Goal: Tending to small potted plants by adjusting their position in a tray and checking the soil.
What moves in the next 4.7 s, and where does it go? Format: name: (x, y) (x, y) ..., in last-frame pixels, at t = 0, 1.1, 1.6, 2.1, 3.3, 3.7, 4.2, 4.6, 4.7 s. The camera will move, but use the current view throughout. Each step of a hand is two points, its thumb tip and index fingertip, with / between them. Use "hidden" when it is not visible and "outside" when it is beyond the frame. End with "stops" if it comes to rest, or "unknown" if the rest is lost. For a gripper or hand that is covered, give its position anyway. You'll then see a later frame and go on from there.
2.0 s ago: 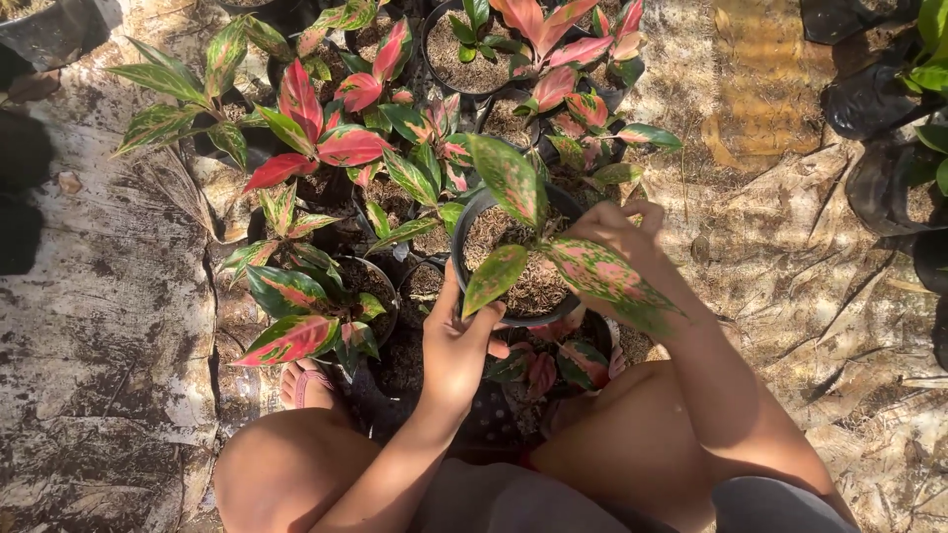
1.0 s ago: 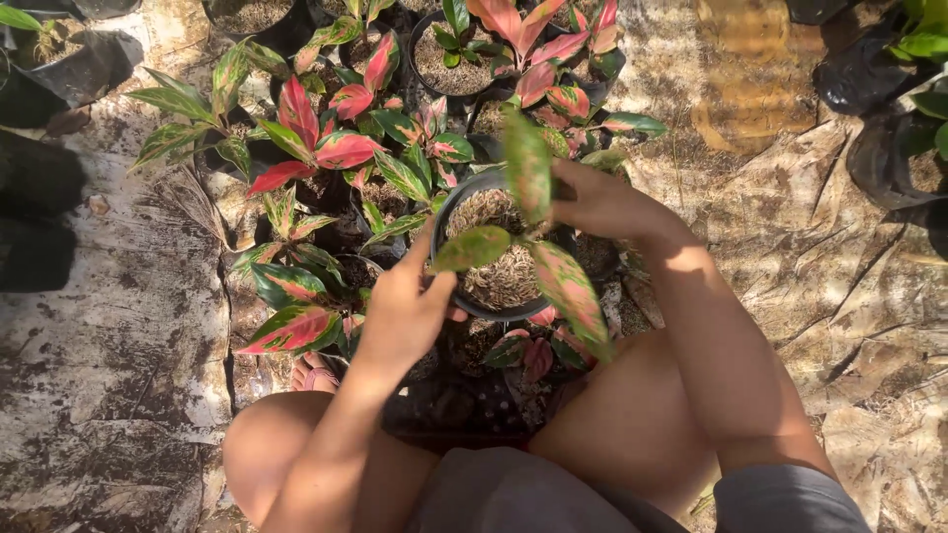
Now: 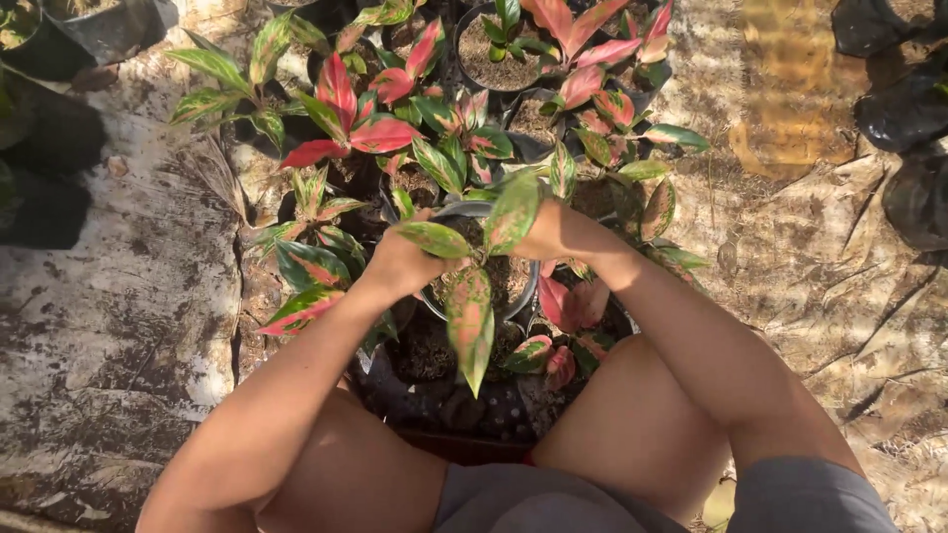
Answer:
black pot with pink-speckled green plant: (477, 266) (477, 250) (464, 253) (456, 245) (461, 196) (468, 194) (473, 210) (464, 219) (458, 221)
left hand: (471, 260)/(443, 219) (449, 223)/(431, 205) (443, 227)/(421, 221) (427, 207)/(406, 218) (413, 179)/(405, 192) (421, 190)/(417, 201) (424, 198)/(416, 211) (456, 231)/(414, 205) (440, 230)/(431, 206)
right hand: (503, 241)/(498, 236) (500, 222)/(503, 223) (482, 223)/(476, 213) (488, 238)/(479, 196) (476, 201)/(489, 143) (469, 205)/(493, 143) (487, 224)/(500, 167) (490, 213)/(499, 166) (476, 215)/(493, 166)

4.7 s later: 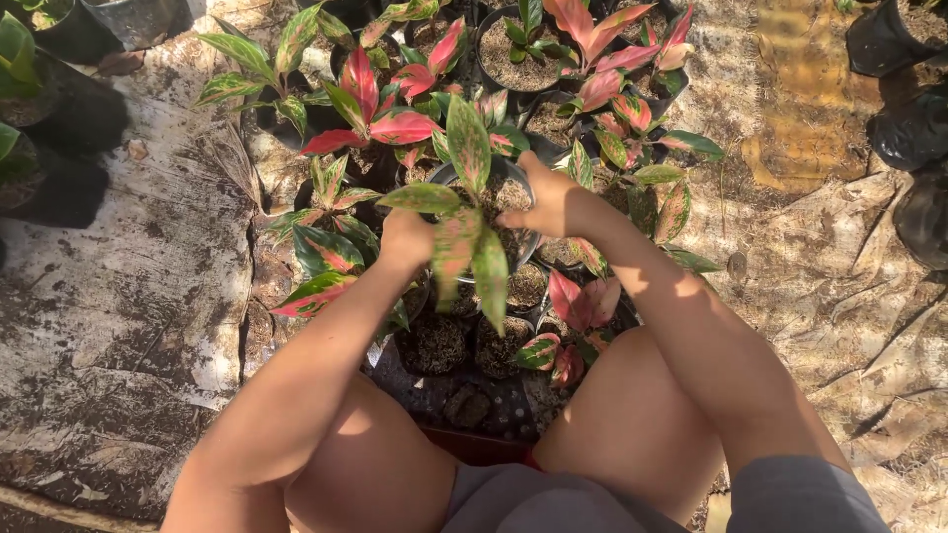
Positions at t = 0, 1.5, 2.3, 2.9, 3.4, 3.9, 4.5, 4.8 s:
black pot with pink-speckled green plant: (477, 219) (483, 203) (473, 195) (468, 173) (469, 177) (476, 177) (485, 177) (483, 173)
left hand: (460, 227)/(452, 203) (476, 223)/(446, 177) (484, 196)/(427, 168) (416, 176)/(411, 177) (423, 178)/(414, 183) (426, 180)/(417, 184) (450, 197)/(430, 185) (458, 204)/(431, 180)
right hand: (496, 213)/(514, 167) (523, 186)/(522, 157) (503, 218)/(515, 145) (482, 193)/(513, 144) (490, 186)/(505, 190) (536, 166)/(509, 159) (504, 162)/(517, 180) (467, 192)/(503, 175)

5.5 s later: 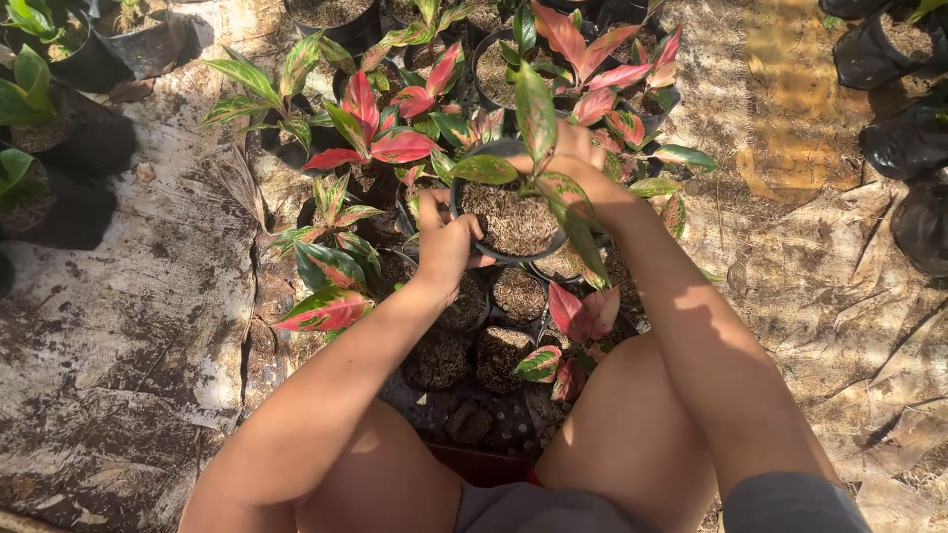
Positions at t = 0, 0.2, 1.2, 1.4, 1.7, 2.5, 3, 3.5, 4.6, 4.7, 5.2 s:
black pot with pink-speckled green plant: (512, 201) (516, 203) (484, 183) (483, 183) (477, 174) (550, 136) (576, 136) (546, 188) (568, 220) (596, 224) (596, 224)
left hand: (479, 227)/(457, 196) (480, 228)/(460, 196) (461, 217)/(435, 191) (458, 218)/(431, 194) (447, 212)/(421, 190) (486, 203)/(492, 196) (494, 289)/(511, 269) (475, 270)/(488, 255) (484, 283)/(484, 261) (485, 282)/(485, 261) (534, 304)/(511, 306)
right hand: (489, 162)/(527, 129) (502, 179)/(521, 160) (524, 178)/(520, 144) (522, 170)/(518, 122) (526, 179)/(513, 170) (592, 161)/(589, 154) (604, 158)/(597, 160) (576, 189)/(571, 196) (574, 191)/(577, 183) (600, 178)/(596, 162) (701, 159)/(703, 169)

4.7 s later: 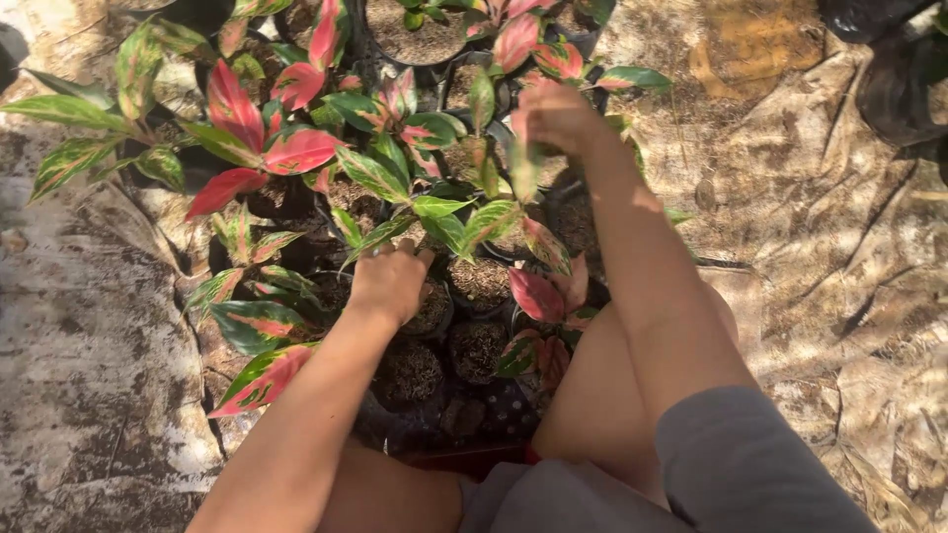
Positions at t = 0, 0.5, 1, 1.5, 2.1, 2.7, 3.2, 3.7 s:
black pot with pink-veined striped green plant: (508, 234) (508, 234) (508, 234) (523, 214) (480, 177) (502, 219) (485, 214) (471, 199)
left hand: (420, 285)/(416, 258) (483, 292)/(459, 299) (500, 247)/(477, 241) (494, 225)/(486, 227) (456, 237)/(415, 215) (464, 241)/(437, 223) (450, 231)/(419, 216) (465, 246)/(417, 220)
right hand: (527, 124)/(518, 103) (638, 88)/(642, 101) (657, 146)/(648, 145) (745, 145)/(724, 154) (674, 160)/(665, 163) (507, 237)/(532, 105) (522, 238)/(499, 192) (501, 212)/(504, 176)

